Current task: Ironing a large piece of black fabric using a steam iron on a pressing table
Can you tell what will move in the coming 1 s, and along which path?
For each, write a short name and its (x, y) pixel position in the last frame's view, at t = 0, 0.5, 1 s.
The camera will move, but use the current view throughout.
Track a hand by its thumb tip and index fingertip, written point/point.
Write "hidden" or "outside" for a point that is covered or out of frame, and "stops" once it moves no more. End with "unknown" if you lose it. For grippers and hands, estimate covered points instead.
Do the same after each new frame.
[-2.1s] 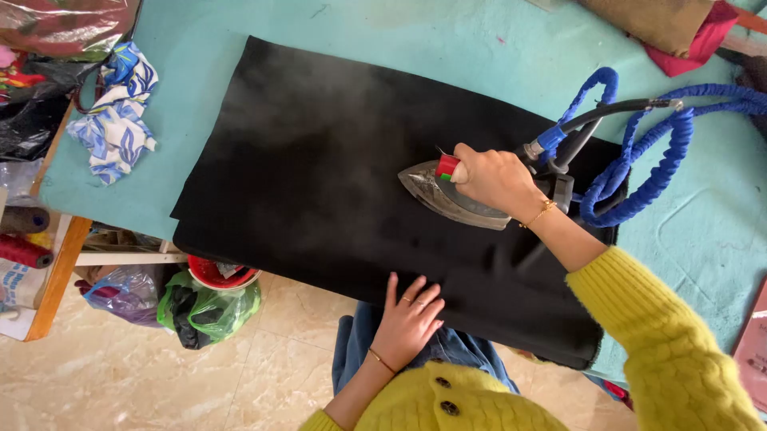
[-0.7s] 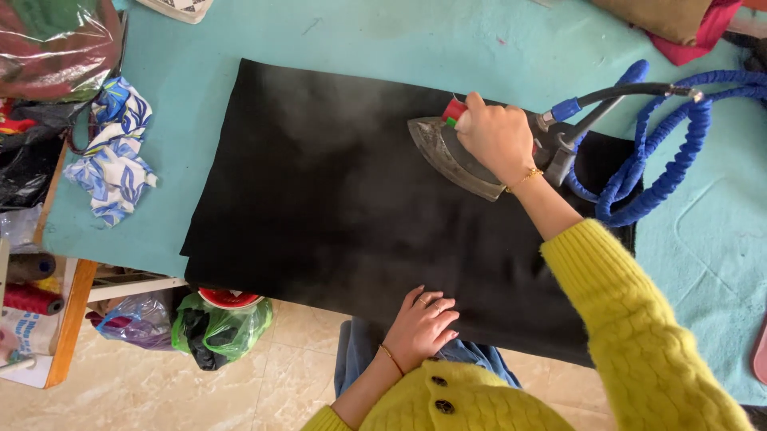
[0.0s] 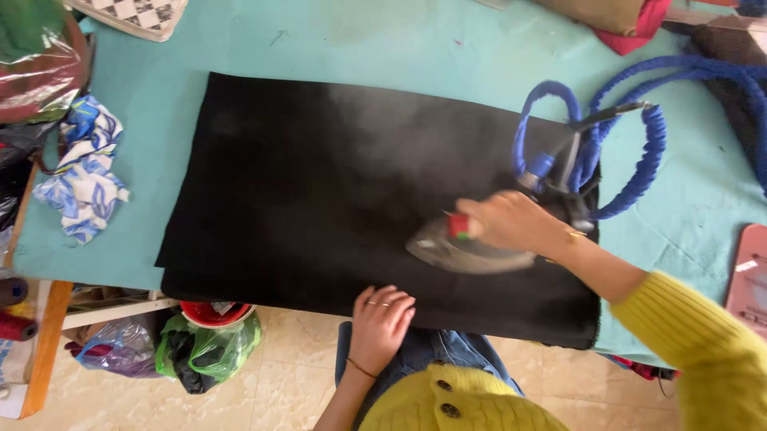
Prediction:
steam iron with blue hose: (485, 239) (714, 312) (746, 286)
left hand: (413, 309)/(414, 302) (417, 291)/(399, 260) (275, 283)/(233, 289)
right hand: (480, 223)/(478, 219) (738, 305)/(720, 296) outside/(766, 223)

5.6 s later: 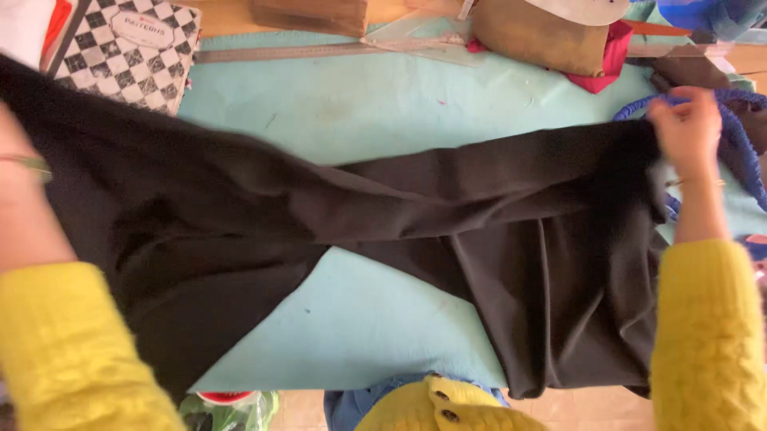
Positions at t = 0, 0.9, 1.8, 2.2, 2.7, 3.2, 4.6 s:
large black fabric: (348, 215) (374, 208) (384, 206) (365, 225) (362, 234) (359, 235) (331, 219)
left hand: (51, 108)/(35, 112) (346, 188)/(346, 184) (262, 158)/(266, 164) (155, 196)/(163, 199) (252, 234)/(243, 212) (247, 226)/(242, 212) (264, 225)/(249, 207)
right hand: (652, 104)/(673, 92) (614, 209)/(624, 203) (631, 213)/(626, 214) (585, 305)/(588, 307) (630, 251)/(629, 249) (643, 251)/(643, 264) (713, 319)/(704, 330)

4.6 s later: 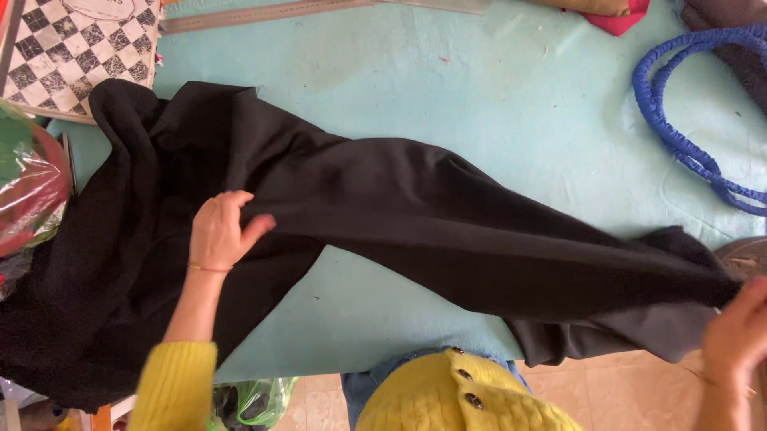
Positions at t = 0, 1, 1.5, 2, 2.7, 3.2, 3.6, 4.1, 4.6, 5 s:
large black fabric: (336, 204) (358, 184) (348, 163) (329, 124) (363, 200) (393, 205) (416, 196) (420, 195) (409, 195) (409, 195)
left hand: (265, 215)/(247, 198) (121, 77)/(127, 92) unknown

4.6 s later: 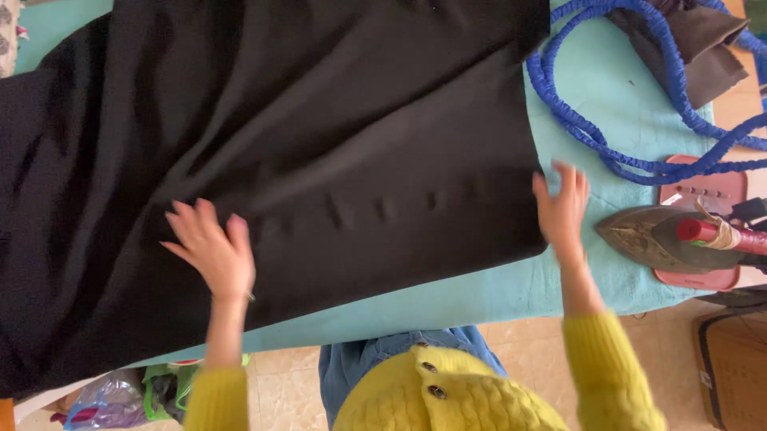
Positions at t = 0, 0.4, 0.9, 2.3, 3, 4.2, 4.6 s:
steam iron with blue hose: (683, 239) (683, 239) (683, 239) (487, 167) (500, 178) (433, 209) (390, 213)
left hand: (234, 222)/(207, 205) (304, 262)/(274, 237) (456, 290)/(448, 253) (502, 308)/(509, 277) (477, 298)/(479, 277) (245, 255)/(215, 240) (240, 257)/(211, 242)
right hand: (535, 178)/(552, 165) (558, 239)/(567, 229) (571, 232)/(587, 225) (458, 172)/(484, 142) (470, 190)/(500, 156) (397, 217)/(421, 194) (353, 220)/(376, 194)

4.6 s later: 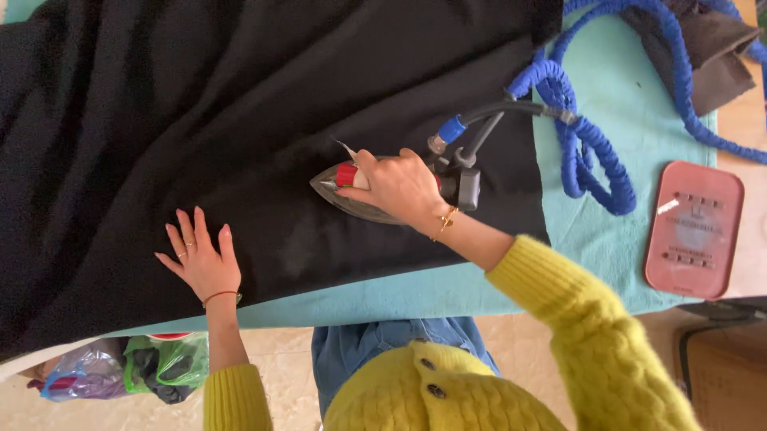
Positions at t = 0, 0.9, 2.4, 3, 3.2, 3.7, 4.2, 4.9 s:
steam iron with blue hose: (383, 192) (471, 203) (508, 175) (506, 214) (496, 199) (394, 206) (328, 207) (521, 167)
left hand: (227, 227)/(197, 208) (215, 237)/(183, 218) (340, 237)/(320, 205) (317, 233)/(285, 208) (271, 242)/(233, 224) (217, 247)/(183, 231) (217, 249)/(180, 233) (263, 220)/(241, 195)
right hand: (345, 195)/(370, 170) (446, 213)/(461, 179) (478, 171)/(519, 156) (479, 222)/(510, 200) (464, 198)/(499, 180) (357, 218)/(385, 192) (288, 221)/(305, 192) (494, 157)/(533, 142)

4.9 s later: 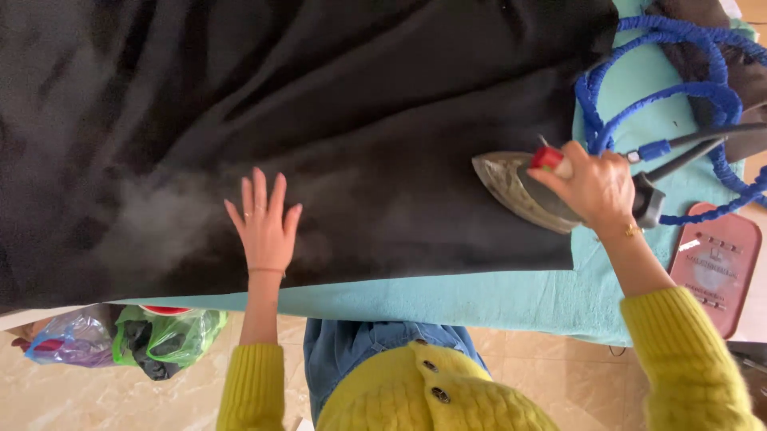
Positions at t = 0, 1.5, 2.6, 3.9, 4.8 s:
steam iron with blue hose: (557, 189) (574, 197) (549, 189) (575, 268) (724, 319)
left hand: (295, 206)/(278, 178) (288, 196)/(271, 169) (288, 195)/(270, 170) (287, 200)/(270, 173) (282, 197)/(260, 173)
right hand: (531, 175)/(573, 166) (515, 194)/(552, 178) (494, 199)/(525, 174) (527, 230)/(541, 219) (696, 299)/(748, 270)

